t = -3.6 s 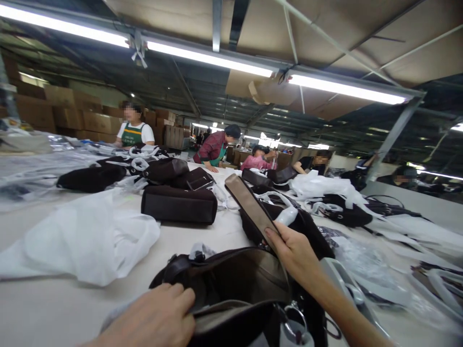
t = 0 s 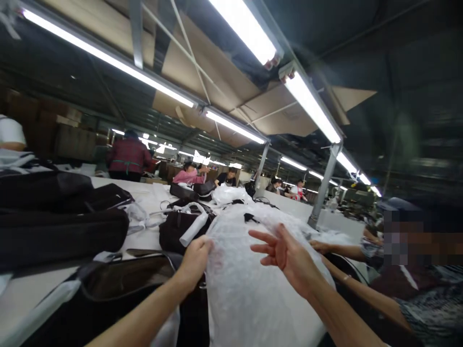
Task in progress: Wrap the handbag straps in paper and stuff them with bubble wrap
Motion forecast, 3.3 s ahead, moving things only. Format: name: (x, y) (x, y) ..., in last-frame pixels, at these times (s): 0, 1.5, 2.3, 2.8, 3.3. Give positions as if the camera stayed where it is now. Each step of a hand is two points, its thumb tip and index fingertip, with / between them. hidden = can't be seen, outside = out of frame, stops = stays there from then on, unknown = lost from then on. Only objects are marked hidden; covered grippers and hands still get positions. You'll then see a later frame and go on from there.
clear bubble wrap sheet: (253, 284) (144, 222) (147, 180) (144, 188) (182, 185)
left hand: (219, 238)/(218, 246) (118, 224)/(114, 233) (38, 157)/(16, 160) (21, 178)/(23, 163) unknown
right hand: (273, 221)/(256, 227) (209, 154)/(211, 158) (226, 177)/(236, 176) (222, 179)/(227, 180) (206, 188)/(205, 181)

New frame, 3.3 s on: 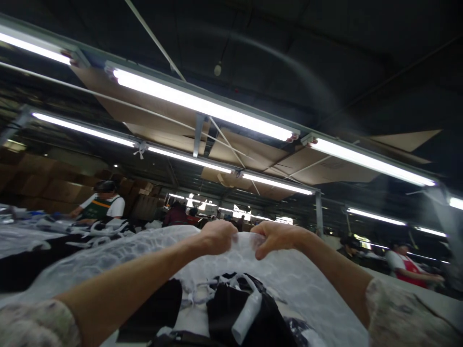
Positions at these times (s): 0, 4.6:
clear bubble wrap sheet: (242, 256) (287, 266)
right hand: (261, 259)/(258, 252) (352, 301)/(320, 286)

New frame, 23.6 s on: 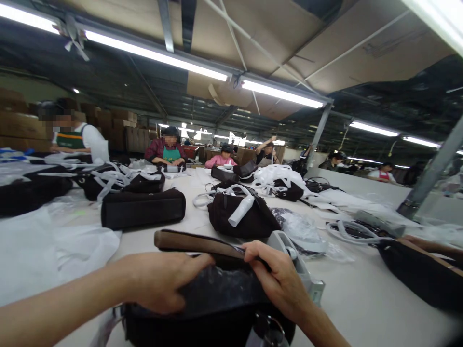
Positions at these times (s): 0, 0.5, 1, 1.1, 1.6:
black zippered handbag with tan lining: (210, 307) (204, 300) (229, 291) (231, 293) (233, 288)
clear bubble wrap sheet: (213, 287) (215, 292) (218, 299) (224, 305) hidden
right hand: (255, 261)/(247, 268) (247, 306)/(227, 288) (305, 272)/(290, 261) (298, 279)/(285, 263) (285, 255)/(278, 241)

